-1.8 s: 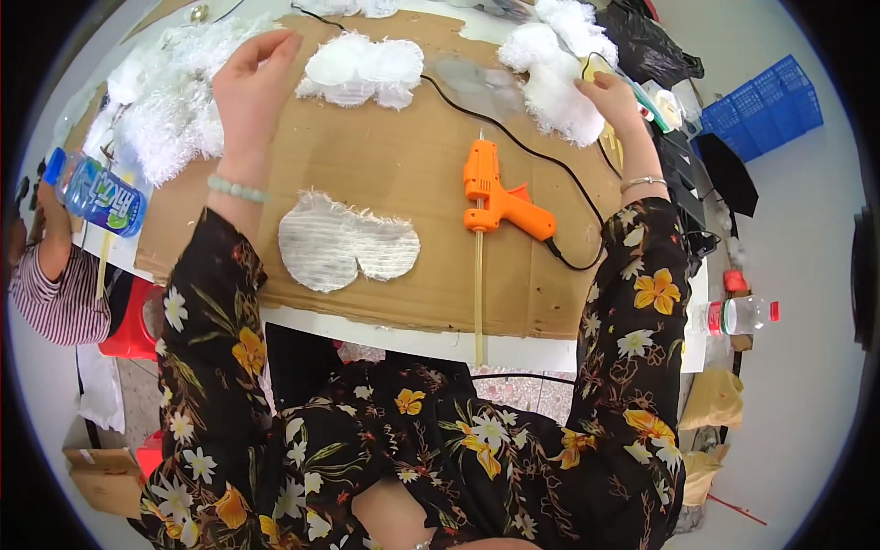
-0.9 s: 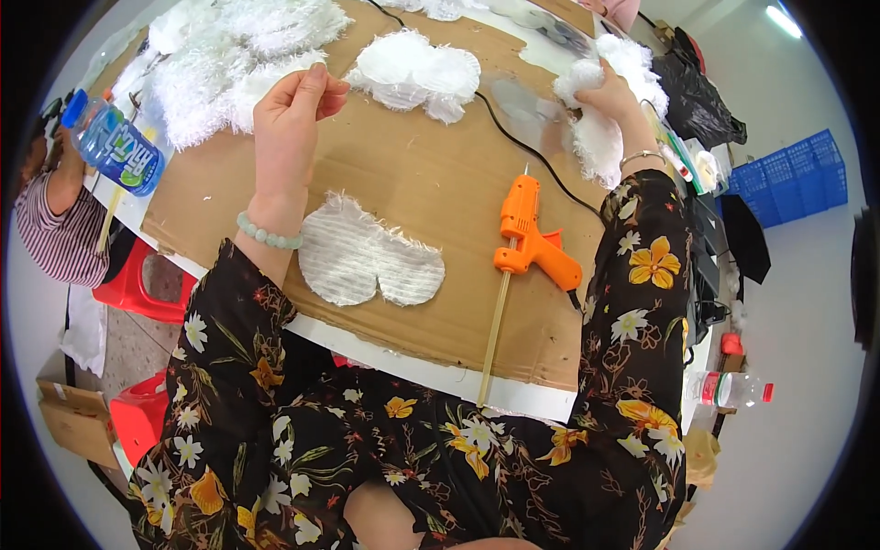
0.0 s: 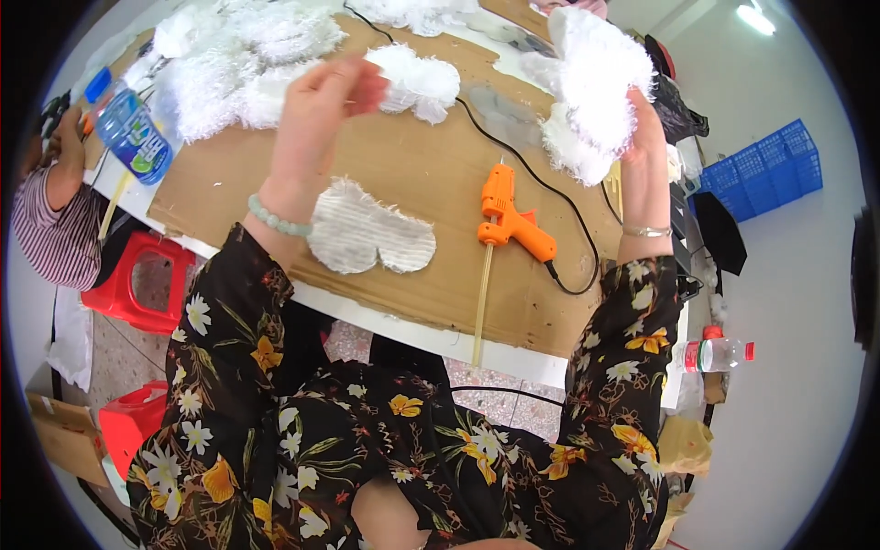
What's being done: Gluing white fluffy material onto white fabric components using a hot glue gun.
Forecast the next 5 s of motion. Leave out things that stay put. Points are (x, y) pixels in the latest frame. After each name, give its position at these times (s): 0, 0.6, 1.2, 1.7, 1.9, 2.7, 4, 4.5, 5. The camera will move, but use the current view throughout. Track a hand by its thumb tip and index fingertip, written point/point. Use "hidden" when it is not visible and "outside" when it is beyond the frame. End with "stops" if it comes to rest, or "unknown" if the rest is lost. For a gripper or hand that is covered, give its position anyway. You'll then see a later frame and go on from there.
stack of white fluffy fabric pieces: (598, 85) (381, 155) (364, 140) (335, 124) (346, 113) (275, 157) (280, 157) (266, 164) (265, 152)
thin white fluffy fabric piece: hidden hidden hidden hidden hidden hidden (320, 168) (290, 205) (349, 121)
left hand: (341, 57)/(364, 69) (351, 152)/(372, 98) (346, 114)/(338, 61) (249, 118)/(317, 98) (264, 184)/(349, 162) (279, 163)/(280, 141) (277, 188)/(270, 147) (276, 185)/(268, 146) (268, 178)/(250, 150)
right hand: (619, 82)/(602, 71) (414, 116)/(378, 108) (404, 106)/(367, 102) (379, 133)/(358, 128) (380, 124)/(361, 116) (313, 165)/(316, 149) (365, 118)/(349, 109) (309, 171)/(287, 141) (407, 87)/(374, 50)

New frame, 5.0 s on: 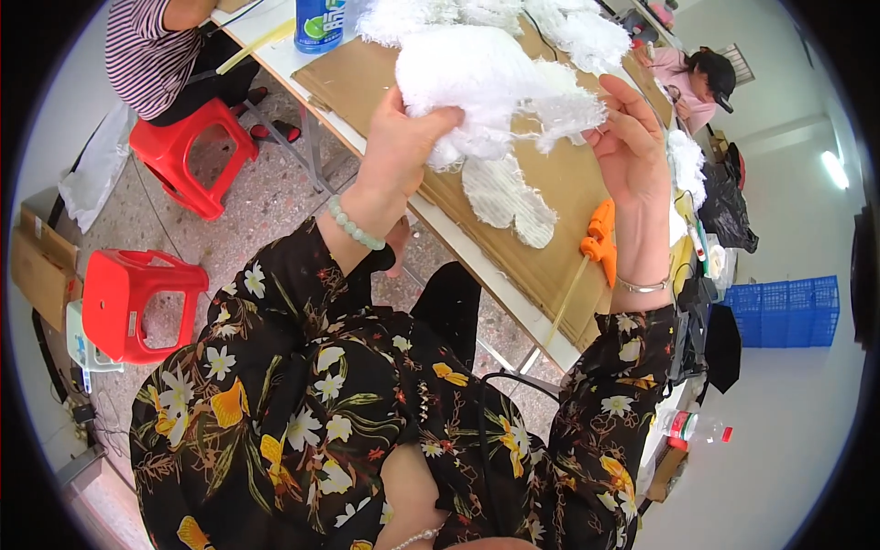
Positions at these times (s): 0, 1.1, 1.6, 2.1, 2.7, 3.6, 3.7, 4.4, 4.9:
stack of white fluffy fabric pieces: (461, 89) (464, 91) (462, 89) (468, 89) (467, 89) (466, 89) (477, 90) (472, 72) (477, 89)
thin white fluffy fabric piece: (561, 113) (606, 46) (609, 67) (611, 93) (634, 69) hidden hidden hidden hidden
right hand: (611, 117)/(600, 77) (642, 45)/(637, 37) (618, 97)/(615, 89) (619, 85)/(617, 90) (629, 87)/(629, 78) (493, 81)/(494, 76) (482, 83)/(484, 79) (500, 76)/(493, 78) (510, 99)/(500, 95)

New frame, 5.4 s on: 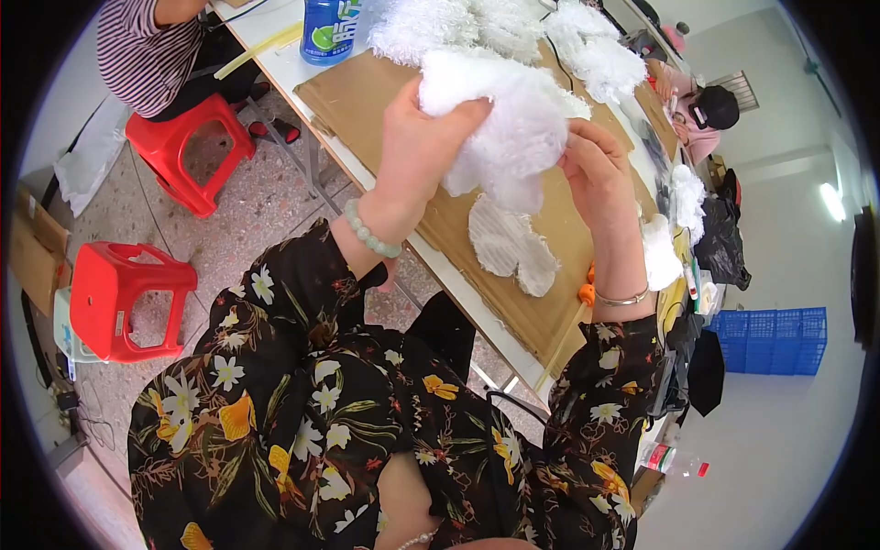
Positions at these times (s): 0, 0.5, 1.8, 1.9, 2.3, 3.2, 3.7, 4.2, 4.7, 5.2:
stack of white fluffy fabric pieces: (488, 121) (469, 103) (457, 112) (456, 109) (460, 109) (458, 111) (453, 111) (454, 108) (455, 113) (457, 115)
thin white fluffy fabric piece: (529, 135) (559, 114) (570, 120) (570, 120) (570, 120) (570, 120) hidden hidden hidden hidden
thin white fluffy fabric piece: hidden hidden hidden hidden (471, 118) (647, 136) (581, 129) (574, 117) stops
left hand: (481, 98)/(467, 82) (454, 82)/(437, 71) (438, 79)/(433, 74) (440, 80)/(436, 75) (451, 86)/(442, 76) (444, 91)/(430, 80) (435, 88)/(424, 74) (444, 91)/(435, 81) (454, 94)/(440, 82) (446, 92)/(436, 80)
right hand: (568, 136)/(550, 121) (584, 118)/(575, 109) (488, 90)/(488, 87) (469, 86)/(475, 87) (487, 88)/(482, 89) (692, 147)/(683, 127) (614, 104)/(613, 111) (497, 85)/(494, 81) (480, 99)/(476, 101) (488, 112)/(486, 110)

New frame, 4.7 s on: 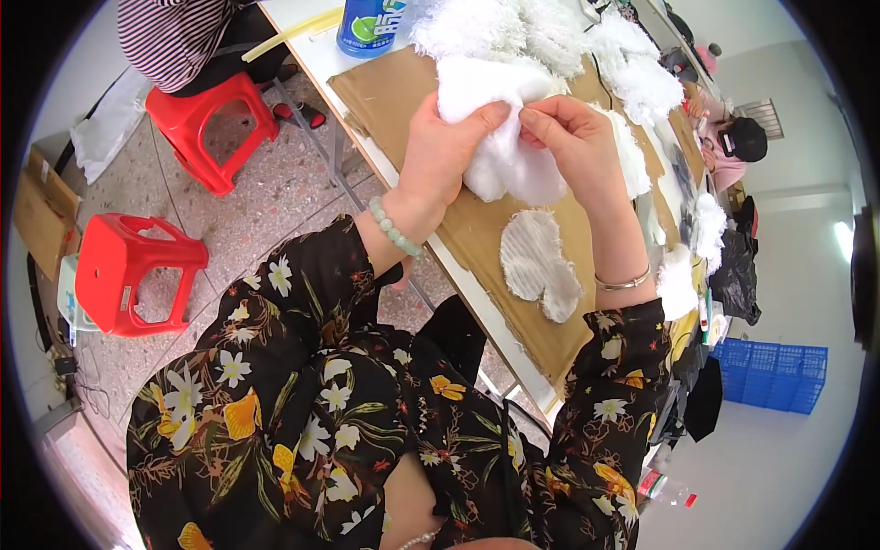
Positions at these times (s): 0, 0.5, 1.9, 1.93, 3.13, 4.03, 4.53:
thin white fluffy fabric piece: hidden hidden hidden hidden (522, 153) (519, 164) (573, 125)
left hand: (505, 104)/(488, 88) (496, 101)/(485, 85) (513, 116)/(496, 83) (513, 116)/(495, 83) (510, 108)/(489, 78) (522, 113)/(510, 83) (497, 105)/(485, 85)
right hand: (529, 113)/(524, 113) (535, 127)/(533, 125) (567, 139)/(554, 127) (571, 140)/(559, 128) (537, 155)/(536, 150) (550, 142)/(539, 136) (626, 148)/(609, 122)

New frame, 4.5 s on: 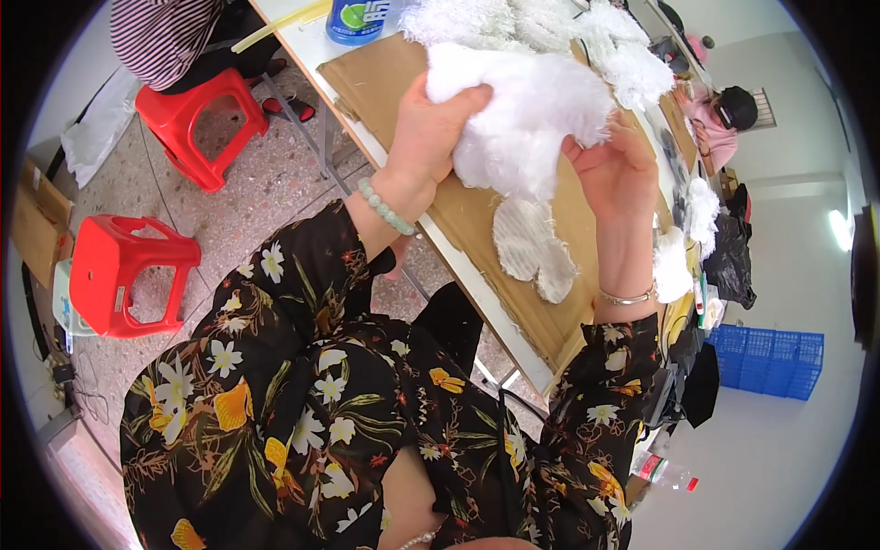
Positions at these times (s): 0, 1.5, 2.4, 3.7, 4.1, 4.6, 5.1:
thin white fluffy fabric piece: (567, 107) (632, 144) (632, 144) (632, 144) hidden hidden hidden
thin white fluffy fabric piece: hidden hidden (536, 132) (625, 109) (620, 134) stops
left hand: (489, 88)/(477, 70) (487, 77)/(472, 61) (497, 82)/(490, 53) (485, 108)/(477, 62) (486, 108)/(472, 56) (498, 102)/(470, 48) (484, 92)/(477, 62)
right hand: (620, 130)/(602, 104) (511, 92)/(523, 87) (539, 112)/(537, 110) (654, 125)/(649, 113) (662, 164)/(663, 154) (535, 129)/(528, 116) (508, 142)/(517, 140)

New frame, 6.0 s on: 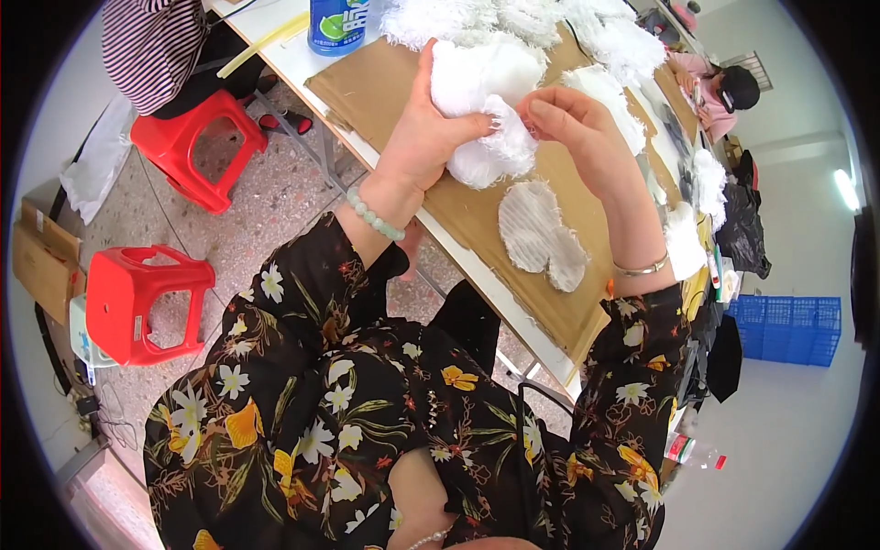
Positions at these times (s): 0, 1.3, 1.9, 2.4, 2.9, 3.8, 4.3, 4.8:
thin white fluffy fabric piece: (506, 135) (495, 147) (541, 103) (515, 126) (567, 96) (650, 13) (616, 109) (616, 109)
right hand: (531, 107)/(521, 107) (511, 108)/(505, 112) (579, 89)/(568, 84) (533, 98)/(524, 97) (617, 67)/(600, 57) (692, 2)/(687, 4) (646, 136)/(649, 128) (533, 128)/(529, 107)

